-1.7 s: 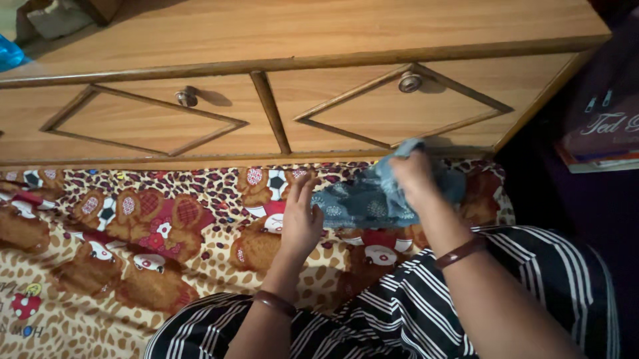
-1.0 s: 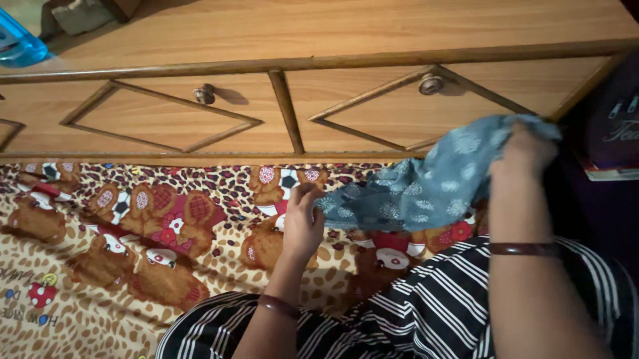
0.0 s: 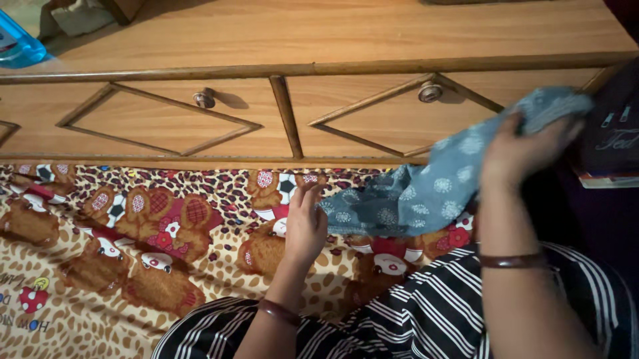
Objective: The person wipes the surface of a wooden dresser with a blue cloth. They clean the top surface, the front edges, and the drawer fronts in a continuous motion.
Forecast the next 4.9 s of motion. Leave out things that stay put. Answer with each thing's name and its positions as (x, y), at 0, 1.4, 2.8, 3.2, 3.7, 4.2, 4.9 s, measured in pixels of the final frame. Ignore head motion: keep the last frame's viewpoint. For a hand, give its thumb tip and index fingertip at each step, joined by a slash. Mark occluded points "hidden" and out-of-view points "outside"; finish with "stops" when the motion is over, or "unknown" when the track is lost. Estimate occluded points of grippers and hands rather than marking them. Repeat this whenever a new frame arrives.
blue patterned cloth: (446, 177) (415, 187) (392, 183) (389, 176) (358, 175) (365, 188) (359, 183)
left hand: (318, 211)/(321, 186) (317, 212)/(322, 194) (317, 215)/(324, 204) (318, 216)/(326, 206) (318, 216)/(325, 206) (292, 199)/(282, 166) (284, 190)/(275, 167)
right hand: (510, 120)/(554, 110) (373, 139)/(387, 120) (423, 117)/(431, 107) (418, 98)/(435, 92) (373, 133)/(398, 117) (314, 161)/(304, 151) (312, 144)/(310, 135)

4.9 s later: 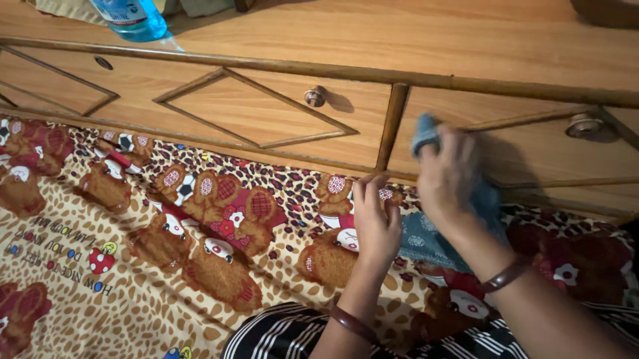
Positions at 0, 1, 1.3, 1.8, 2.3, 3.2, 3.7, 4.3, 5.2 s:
blue patterned cloth: (477, 207) (474, 213) (475, 212) (473, 206) (479, 209) (482, 211) (473, 216) (451, 194) (455, 219)
left hand: (389, 201)/(385, 174) (387, 203)/(382, 171) (386, 202)/(383, 170) (389, 203)/(384, 174) (388, 202)/(384, 172) (389, 202)/(384, 173) (389, 204)/(383, 172) (386, 204)/(382, 173) (375, 202)/(371, 178)
right hand: (425, 154)/(424, 144) (415, 162)/(417, 152) (417, 155)/(419, 148) (410, 167)/(410, 160) (419, 156)/(421, 150) (422, 157)/(424, 149) (415, 163)/(417, 159) (491, 154)/(505, 133) (380, 198)/(391, 191)

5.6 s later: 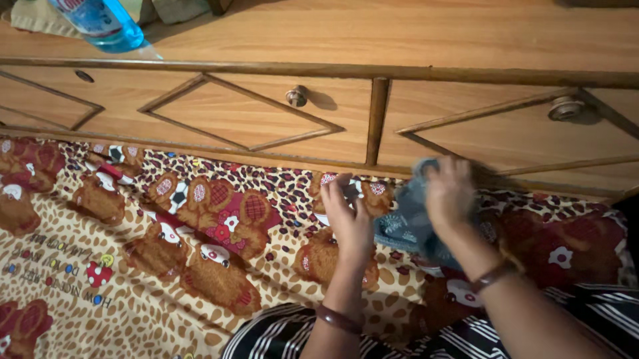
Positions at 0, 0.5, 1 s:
blue patterned cloth: (413, 211) (436, 212) (437, 211)
right hand: (433, 173)/(426, 169) (378, 168)/(387, 155) (385, 173)/(389, 170)

